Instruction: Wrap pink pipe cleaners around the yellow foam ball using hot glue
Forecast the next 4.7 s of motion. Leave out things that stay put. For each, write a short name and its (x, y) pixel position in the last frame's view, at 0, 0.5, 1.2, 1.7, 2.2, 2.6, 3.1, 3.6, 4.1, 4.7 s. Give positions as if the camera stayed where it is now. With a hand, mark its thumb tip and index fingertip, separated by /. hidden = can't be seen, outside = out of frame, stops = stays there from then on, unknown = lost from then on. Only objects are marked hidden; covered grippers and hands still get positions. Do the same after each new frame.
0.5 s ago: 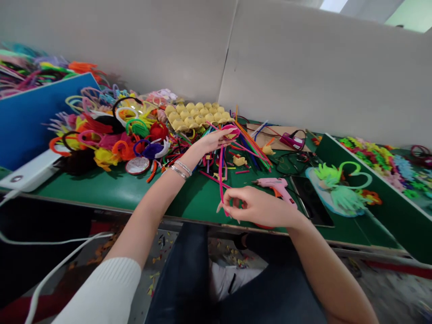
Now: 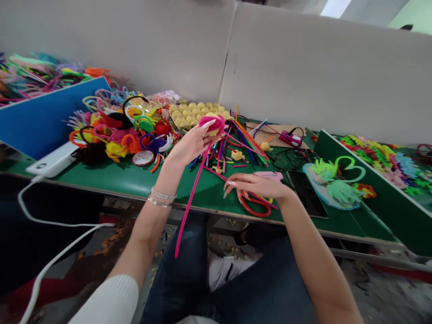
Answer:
yellow foam ball wrapped in pink: (212, 126) (229, 187) (214, 186) (219, 189) (221, 189) (219, 191) (219, 192) (220, 193) stops
long pink pipe cleaner: (190, 200) (214, 253) (294, 222) (287, 224) (287, 237) hidden hidden hidden hidden hidden
left hand: (208, 124)/(217, 122) (232, 194)/(229, 179) (221, 195)/(210, 181) (226, 196)/(215, 181) (225, 197)/(217, 180) (221, 197)/(214, 182) (220, 197)/(215, 184) (219, 198)/(217, 184) (221, 199)/(218, 184) (223, 200)/(221, 189)
right hand: (232, 184)/(225, 187) (230, 187)/(219, 185) (277, 163)/(265, 170) (255, 173)/(253, 185) (243, 186)/(249, 198) (232, 195)/(234, 201) (229, 197)/(229, 199) (227, 198)/(227, 200) (227, 197)/(226, 197) (229, 196)/(228, 196)

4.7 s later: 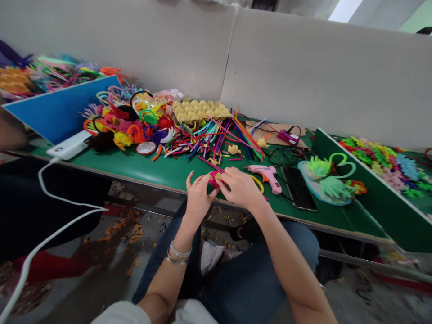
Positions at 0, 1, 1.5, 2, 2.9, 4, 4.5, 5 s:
long pink pipe cleaner: hidden (230, 183) (264, 206) (265, 206) (268, 202) (229, 186) stops
left hand: (215, 186)/(214, 175) (215, 184)/(207, 177) (215, 185)/(206, 179) (217, 188)/(207, 179) (217, 191)/(200, 176) (216, 195)/(200, 179) (217, 190)/(200, 177) (216, 188)/(198, 176)
right hand: (219, 180)/(219, 182) (220, 180)/(225, 183) (224, 181)/(228, 184) (225, 183)/(228, 184) (228, 182)/(235, 188) (228, 187)/(234, 191) (228, 186)/(233, 190) (225, 184)/(231, 189)

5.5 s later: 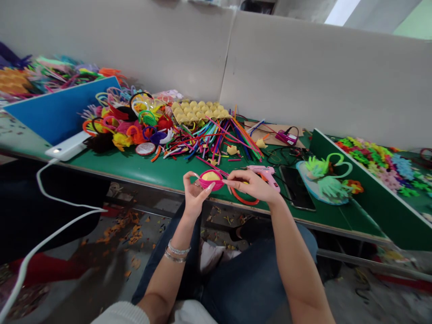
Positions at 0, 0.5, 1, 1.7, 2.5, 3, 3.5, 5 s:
yellow foam ball wrapped in pink: (211, 180) (213, 182) (212, 182) (215, 180) (193, 158) (202, 155) (202, 156) (196, 160)
long pink pipe cleaner: (225, 182) (227, 184) (227, 185) (257, 202) (160, 104) (215, 103) (232, 105) (207, 94)
left hand: (211, 186)/(197, 177) (215, 190)/(197, 179) (214, 193)/(196, 180) (213, 182)/(201, 175) (185, 157)/(196, 155) (193, 154)/(200, 154) (194, 155)/(199, 154) (187, 158)/(195, 155)
right hand: (225, 183)/(229, 188) (227, 187)/(229, 191) (226, 187)/(228, 191) (242, 181)/(237, 184) unknown

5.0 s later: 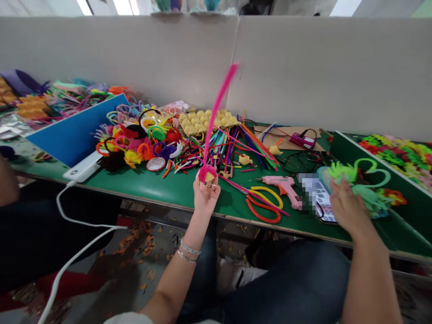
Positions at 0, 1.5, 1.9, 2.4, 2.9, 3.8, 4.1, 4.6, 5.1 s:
yellow foam ball wrapped in pink: (208, 176) (218, 178) (223, 181) (218, 182) (219, 185) (222, 194) (222, 191) (222, 193) (226, 195)
long pink pipe cleaner: (216, 108) (266, 121) (269, 178) (245, 186) (244, 189) (246, 194) (244, 190) (238, 192) hidden
left hand: (199, 175)/(207, 171) (210, 173)/(211, 173) (226, 188)/(210, 181) (221, 191)/(203, 181) (220, 192)/(204, 183) (229, 207)/(218, 173) (226, 203)/(227, 182) (224, 209)/(224, 184) (230, 206)/(235, 186)

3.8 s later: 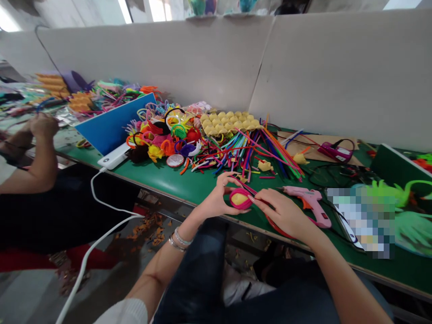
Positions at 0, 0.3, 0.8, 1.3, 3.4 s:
yellow foam ball wrapped in pink: (240, 199) (239, 196) (239, 198) (244, 201) (216, 183)
long pink pipe cleaner: (267, 203) (264, 199) (258, 199) hidden (224, 144)
left hand: (247, 214)/(237, 177) (243, 210)/(246, 188) (240, 215)/(242, 190) (247, 213)/(254, 193) (210, 175)/(227, 172)
right hand: (253, 200)/(255, 206) (259, 201)/(258, 205) (256, 199)/(260, 210) (255, 200)/(255, 207) (372, 228)/(378, 237)

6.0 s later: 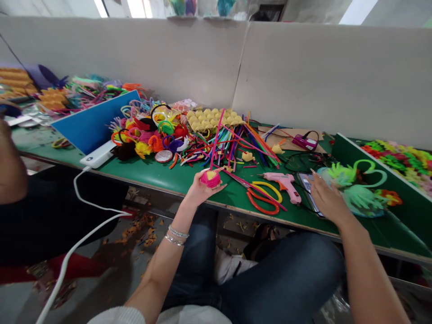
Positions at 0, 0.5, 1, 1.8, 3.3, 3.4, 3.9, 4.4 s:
yellow foam ball wrapped in pink: (210, 178) (210, 178) (212, 179) (213, 185) (233, 194) (232, 192) (206, 181) (212, 183)
long pink pipe cleaner: (217, 137) (215, 134) (217, 137) (227, 144) (282, 187) (280, 188) (185, 155) (199, 144)
left hand: (205, 170)/(220, 168) (205, 170)/(220, 167) (206, 170)/(217, 166) (210, 177)/(228, 179) (238, 203)/(238, 183) (236, 199)/(235, 182) (199, 175)/(207, 172) (205, 177)/(214, 175)
right hand: (311, 187)/(305, 176) (313, 190)/(308, 180) (341, 214)/(342, 196) (320, 196)/(325, 183) (239, 191)/(242, 196) (240, 190)/(247, 188) (331, 200)/(351, 186) (332, 205)/(346, 191)

